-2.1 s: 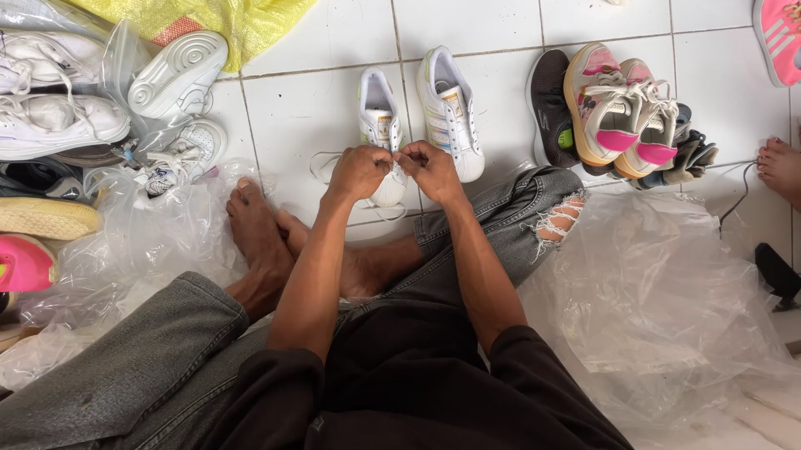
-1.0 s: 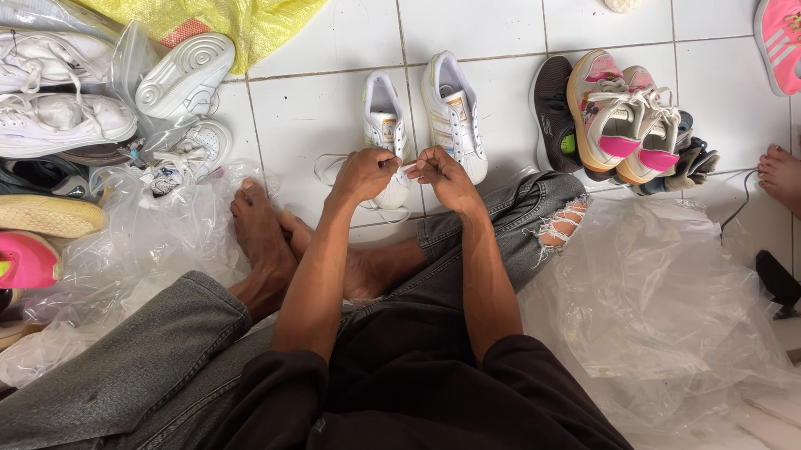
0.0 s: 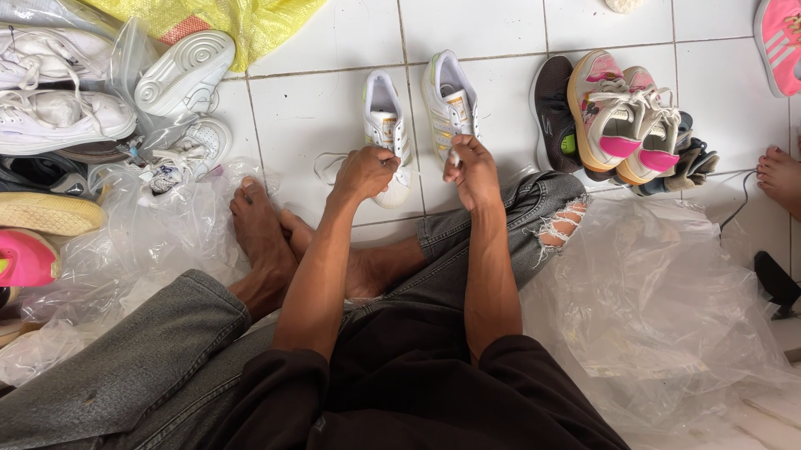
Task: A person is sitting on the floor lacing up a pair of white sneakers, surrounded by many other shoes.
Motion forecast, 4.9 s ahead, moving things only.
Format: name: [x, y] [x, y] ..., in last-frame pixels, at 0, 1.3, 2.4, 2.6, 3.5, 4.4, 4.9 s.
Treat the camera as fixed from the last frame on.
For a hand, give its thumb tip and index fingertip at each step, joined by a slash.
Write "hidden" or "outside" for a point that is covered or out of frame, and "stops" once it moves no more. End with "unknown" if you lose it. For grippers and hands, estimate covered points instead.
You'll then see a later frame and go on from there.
left hand: [395, 164]/[398, 165] [397, 162]/[398, 165] [397, 160]/[399, 162] [399, 163]/[399, 162] [378, 163]/[395, 155] [377, 162]/[395, 155] [375, 168]/[379, 164]
right hand: [457, 143]/[452, 141] [436, 152]/[440, 159] [452, 152]/[453, 160] [459, 149]/[458, 157] [417, 170]/[416, 172] [453, 141]/[458, 151] [414, 168]/[415, 162]

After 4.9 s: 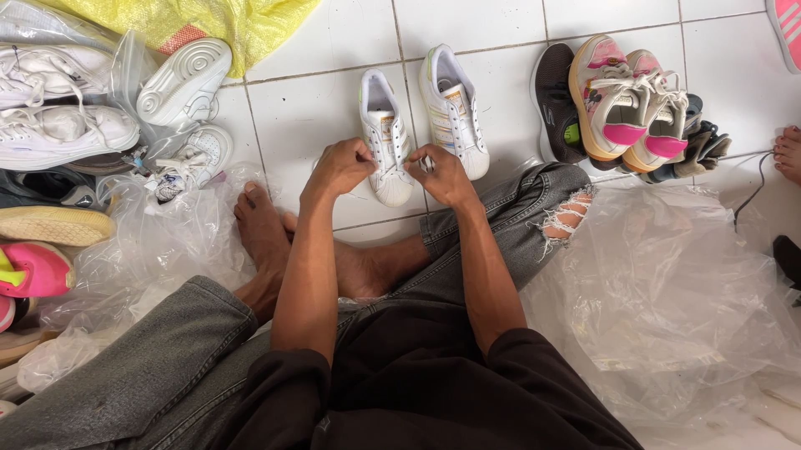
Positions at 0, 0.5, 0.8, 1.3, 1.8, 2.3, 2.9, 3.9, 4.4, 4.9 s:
white sneaker with iridescent stripes: [386, 138] [385, 138] [386, 139] [381, 161] [358, 160] [349, 137] [337, 144] stops
white shoelace: [398, 167] [398, 167] [396, 170] [384, 184] [369, 180] [364, 158] [363, 159] [377, 141] [397, 145] [377, 141]
left hand: [370, 167]/[374, 162] [374, 174]/[373, 176] [383, 174]/[375, 177] [367, 184]/[359, 191] [351, 182]/[346, 186] [352, 153]/[336, 159] [346, 136]/[328, 153] [358, 94]/[359, 91] [389, 163]/[394, 157] [316, 166]/[320, 165]
right hand: [409, 165]/[410, 159] [411, 166]/[409, 165] [406, 169]/[407, 166] [397, 182]/[403, 179] [387, 179]/[393, 187] [379, 163]/[383, 171] [383, 156]/[383, 159] [395, 132]/[390, 138] [410, 133]/[407, 129] [455, 114]/[448, 107]

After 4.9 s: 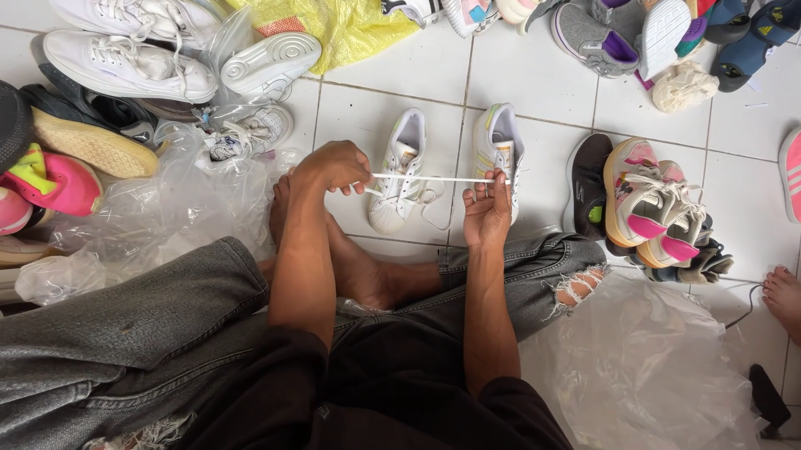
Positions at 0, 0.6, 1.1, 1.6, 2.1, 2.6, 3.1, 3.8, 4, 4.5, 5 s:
white sneaker with iridescent stripes: [399, 170] [399, 170] [399, 170] [399, 170] [399, 170] [399, 170] [399, 170] [414, 192] [415, 193] [421, 198] [428, 207]
white shoelace: [425, 179] [437, 192] [438, 191] [416, 184] [413, 189] [422, 192] [403, 187] [423, 204] [425, 206] [425, 210] [428, 219]
left hand: [365, 185]/[367, 184] [438, 198]/[439, 194] [445, 199]/[442, 199] [449, 146]/[449, 165] [400, 174]/[399, 182] [417, 191]/[422, 194] [387, 155]/[391, 155] [415, 173]/[415, 172] [417, 175]/[417, 174] [416, 189]/[417, 188] [418, 202]/[418, 200]
right hand: [503, 177]/[498, 169] [427, 193]/[423, 193] [421, 194]/[418, 188] [398, 212]/[391, 209] [430, 184]/[424, 174] [431, 184]/[428, 185] [425, 168]/[428, 157] [431, 176]/[436, 158] [438, 175]/[441, 161] [440, 180]/[448, 166] [447, 184]/[457, 173]

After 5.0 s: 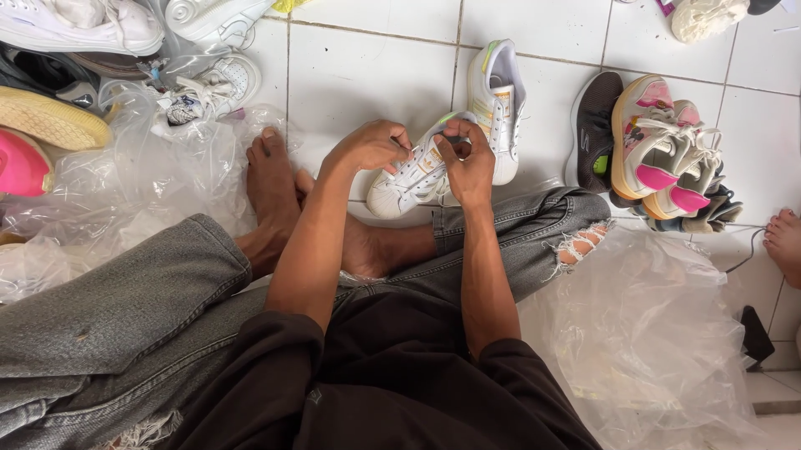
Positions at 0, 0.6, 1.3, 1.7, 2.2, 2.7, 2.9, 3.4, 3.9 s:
white sneaker with iridescent stripes: [418, 169] [417, 167] [419, 166] [425, 156] [424, 150] [421, 148] [421, 148] [424, 146] [424, 129]
white shoelace: [419, 179] [414, 180] [416, 185] [420, 180] [422, 178] [426, 176] [424, 176] [423, 175] [431, 161]
left hand: [407, 160]/[408, 157] [387, 168]/[392, 167] [393, 177]/[401, 181] [406, 175]/[410, 178] [407, 170]/[415, 179] [412, 171]/[418, 178] [413, 170]/[419, 176] [416, 171]/[421, 175] [412, 153]/[422, 154]
right hand: [439, 138]/[449, 124] [437, 155]/[461, 144] [431, 188]/[428, 168] [434, 181]/[433, 167] [436, 169]/[433, 158] [443, 163]/[456, 139] [431, 175]/[431, 173] [425, 176]/[429, 176] [445, 154]/[446, 156]

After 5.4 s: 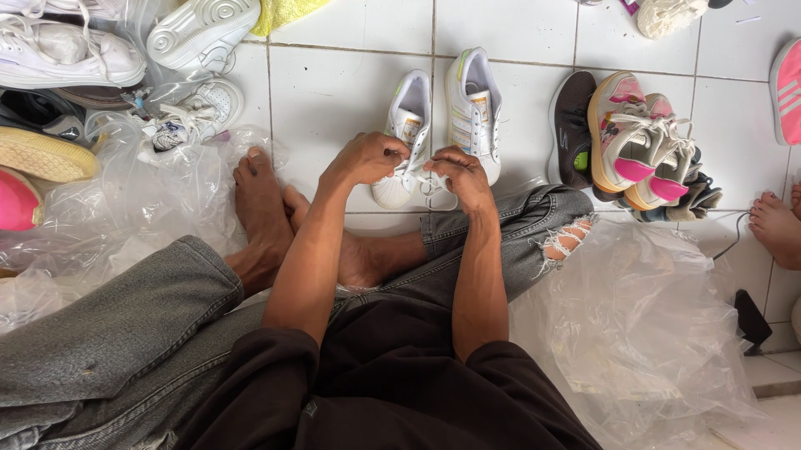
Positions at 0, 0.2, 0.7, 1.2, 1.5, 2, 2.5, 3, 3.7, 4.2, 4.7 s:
left hand: [395, 158]/[407, 165] [396, 158]/[407, 164] [397, 158]/[409, 164] [398, 158]/[409, 167] [398, 159]/[406, 170] [398, 158]/[408, 166] [385, 145]/[396, 146] [366, 170]/[377, 163] [385, 162]/[390, 165] [391, 167]/[391, 172] [397, 163]/[392, 166]
right hand: [425, 163]/[427, 166] [439, 158]/[439, 166] [469, 150]/[474, 158] [421, 169]/[424, 161] [416, 172]/[416, 167] [431, 164]/[431, 167] [438, 149]/[442, 165] [422, 149]/[428, 161] [419, 154]/[427, 165] [425, 164]/[425, 166] [434, 162]/[433, 167]

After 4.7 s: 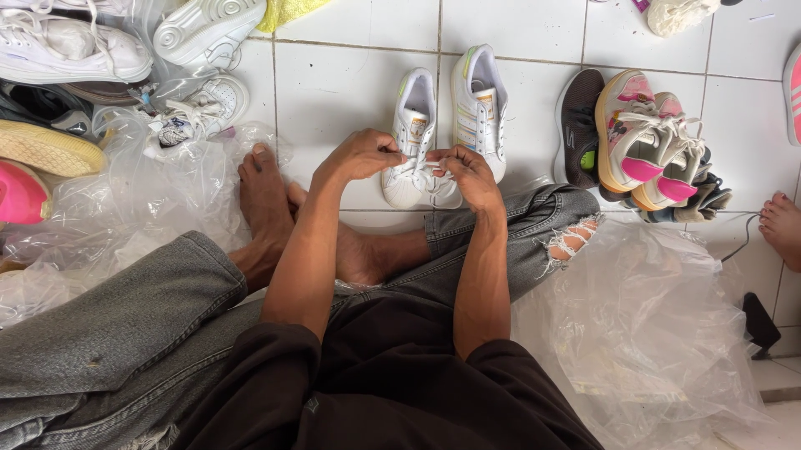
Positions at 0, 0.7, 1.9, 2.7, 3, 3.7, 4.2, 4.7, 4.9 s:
left hand: [401, 161]/[397, 163] [407, 173]/[406, 175] [402, 164]/[405, 170] [399, 159]/[410, 163] [397, 145]/[405, 150] [394, 142]/[401, 152] [397, 145]/[406, 152] [404, 157]/[414, 160] [408, 169]/[419, 168]
right hand: [439, 160]/[438, 165] [441, 164]/[440, 166] [422, 165]/[420, 164] [433, 168]/[431, 170] [437, 170]/[436, 172] [446, 161]/[444, 167] [443, 158]/[445, 154] [418, 180]/[429, 169] [420, 176]/[430, 167]

